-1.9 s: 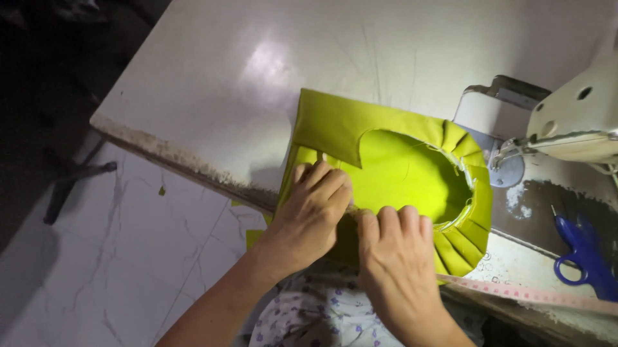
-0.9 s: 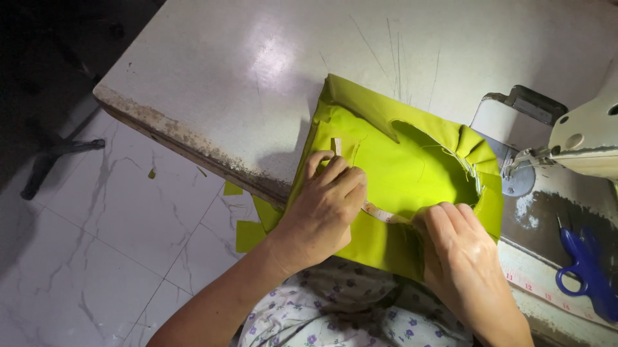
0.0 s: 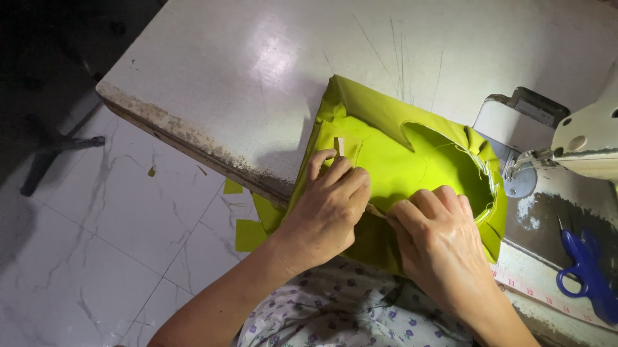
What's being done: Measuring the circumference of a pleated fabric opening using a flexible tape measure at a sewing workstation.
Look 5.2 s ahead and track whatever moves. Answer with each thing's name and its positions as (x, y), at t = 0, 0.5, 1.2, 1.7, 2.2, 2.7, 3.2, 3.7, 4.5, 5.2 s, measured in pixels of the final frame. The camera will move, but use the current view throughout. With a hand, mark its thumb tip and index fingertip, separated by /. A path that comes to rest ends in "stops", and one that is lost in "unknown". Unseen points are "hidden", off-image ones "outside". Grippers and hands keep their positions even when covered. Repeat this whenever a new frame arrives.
flexible tape measure: (381, 214) (382, 215) (405, 228) (406, 231) (406, 229) (403, 227) (404, 228) (413, 229) (407, 227) (405, 224)
left hand: (338, 195)/(357, 202) (341, 200)/(364, 199) (348, 216)/(388, 216) (352, 221)/(382, 225) (350, 225)/(381, 230) (358, 224)/(381, 232) (369, 225)/(388, 227) (375, 230)/(404, 226) (370, 227)/(391, 218) (377, 232)/(392, 226)
right hand: (391, 220)/(394, 218) (390, 219)/(397, 223) (406, 230)/(417, 230) (418, 237)/(434, 245) (422, 238)/(417, 227) (411, 229)/(414, 228) (417, 231)/(415, 234) (418, 230)/(416, 230) (429, 228)/(425, 238) (420, 231)/(416, 238)

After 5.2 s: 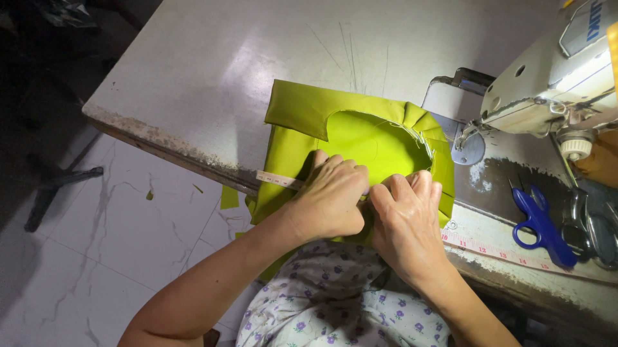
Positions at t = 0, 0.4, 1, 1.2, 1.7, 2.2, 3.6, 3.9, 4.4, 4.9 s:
lime green pleated fabric piece: (357, 154) (357, 155) (349, 158) (346, 161) (348, 162) (347, 163) (343, 151) (344, 146) (348, 144) (350, 144)
flexible tape measure: (367, 198) (368, 197) (378, 204) (371, 207) (370, 212) (368, 212) (388, 205) (387, 199) stops
left hand: (341, 207)/(356, 201) (349, 203)/(351, 206) (336, 202)/(344, 209) (324, 201)/(335, 205) (315, 195)/(329, 202) (316, 196)/(325, 203) (328, 204)/(357, 216) (320, 200)/(357, 214) (327, 200)/(361, 211) (330, 198)/(358, 210)
right hand: (382, 203)/(378, 209) (381, 204)/(377, 209) (396, 209)/(406, 213) (389, 212)/(402, 223) (389, 221)/(387, 217) (383, 224)/(383, 221) (400, 213)/(377, 183) (405, 201)/(380, 174) (402, 196)/(384, 176) (404, 195)/(388, 180)

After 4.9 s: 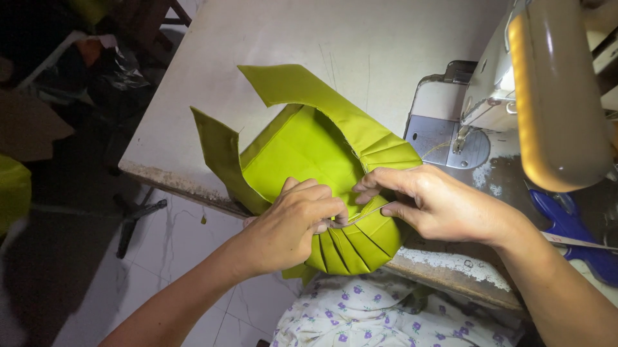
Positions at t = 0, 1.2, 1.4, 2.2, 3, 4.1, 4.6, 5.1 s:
lime green pleated fabric piece: (314, 169) (314, 168) (314, 171) (303, 199) (283, 191) (303, 201) (302, 198) (304, 194)
flexible tape measure: (368, 213) (367, 214) (368, 215) hidden outside stops
left hand: (308, 222)/(335, 232) (309, 223)/(336, 232) (313, 225)/(337, 230) outside (294, 257)/(314, 244) (347, 272)/(329, 240) (277, 273)/(268, 248) (290, 276)/(278, 255)
right hand: (380, 213)/(361, 199) (379, 214)/(358, 196) (382, 218)/(354, 197) outside/(544, 341) (451, 306)/(444, 283) (382, 312)/(380, 284) (362, 293)/(355, 273) (362, 283)/(361, 263)

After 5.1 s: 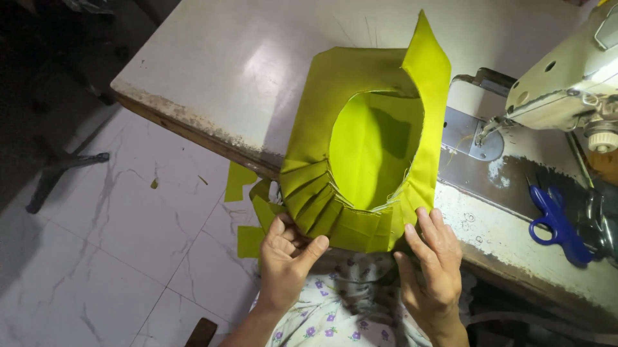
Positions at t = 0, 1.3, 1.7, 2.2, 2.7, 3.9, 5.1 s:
lime green pleated fabric piece: (370, 154) (370, 155) (370, 150) (376, 151) (380, 154) (372, 145) (379, 136)
flexible tape measure: (372, 318) (372, 318) (372, 318) (374, 301) (383, 310) (322, 187) (342, 177)
left hand: (326, 238)/(311, 217) (345, 248)/(331, 227) (346, 248)/(332, 231) (356, 251)/(340, 245) (381, 310)/(380, 312) (320, 185)/(317, 182) (327, 191)/(341, 176)
right hand: (399, 252)/(409, 230) (391, 256)/(396, 232) (394, 299)/(395, 288) (368, 306)/(374, 307) (383, 313)/(392, 321) (344, 216)/(338, 206) (350, 199)/(350, 196)

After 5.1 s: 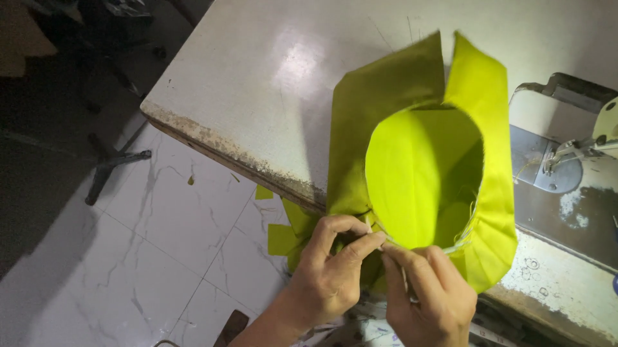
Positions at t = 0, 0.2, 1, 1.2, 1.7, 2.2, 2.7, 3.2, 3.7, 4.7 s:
lime green pleated fabric piece: (423, 169) (432, 153) (432, 155) (433, 153) (435, 154) (431, 162) (433, 159) (425, 157) stops
flexible tape measure: (380, 241) (386, 226) (394, 193) (395, 191) (415, 213) (428, 223) (429, 218) (439, 215) (438, 209) (433, 206)
left hand: (361, 243)/(379, 228) (372, 229)/(382, 216) (392, 204)/(395, 200) (393, 202)/(394, 198) (393, 195)/(387, 214) (391, 195)/(387, 213) (398, 193)/(388, 215) (391, 190)/(386, 209) (390, 190)/(382, 212) (376, 192)/(378, 217)
right hand: (388, 248)/(389, 245) (399, 238)/(397, 231) (405, 219)/(397, 214) (407, 217)/(398, 214) (417, 243)/(417, 221) (466, 255)/(436, 235) (471, 250)/(443, 228) (457, 230)/(483, 212) (454, 234)/(495, 212) (481, 216)/(477, 220)

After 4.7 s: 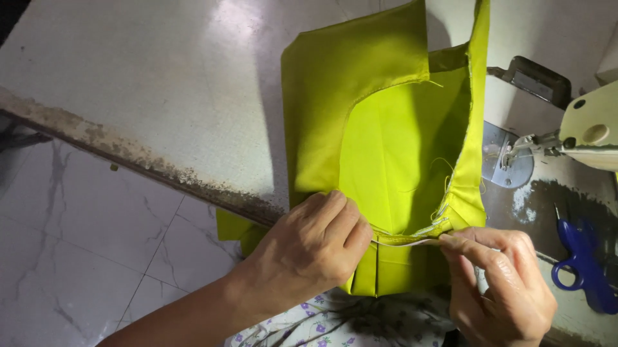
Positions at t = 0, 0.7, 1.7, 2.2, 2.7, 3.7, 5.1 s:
lime green pleated fabric piece: (386, 154) (387, 156) (386, 156) (382, 155) (380, 154) (382, 154) (383, 183)
flexible tape measure: (410, 244) (417, 247) (411, 248) (409, 246) (410, 244) (411, 245) (449, 304)
left hand: (338, 214)/(341, 244) (353, 213)/(350, 234) (344, 216)/(343, 245) (340, 216)/(341, 243) (339, 215)/(341, 239) (341, 216)/(340, 246) (314, 251)/(347, 249)
right hand: (453, 233)/(449, 239) (447, 238)/(454, 250) (443, 237)/(451, 247) (441, 235)/(449, 246) (440, 235)/(448, 244) (440, 236)/(449, 245) (461, 306)/(465, 316)

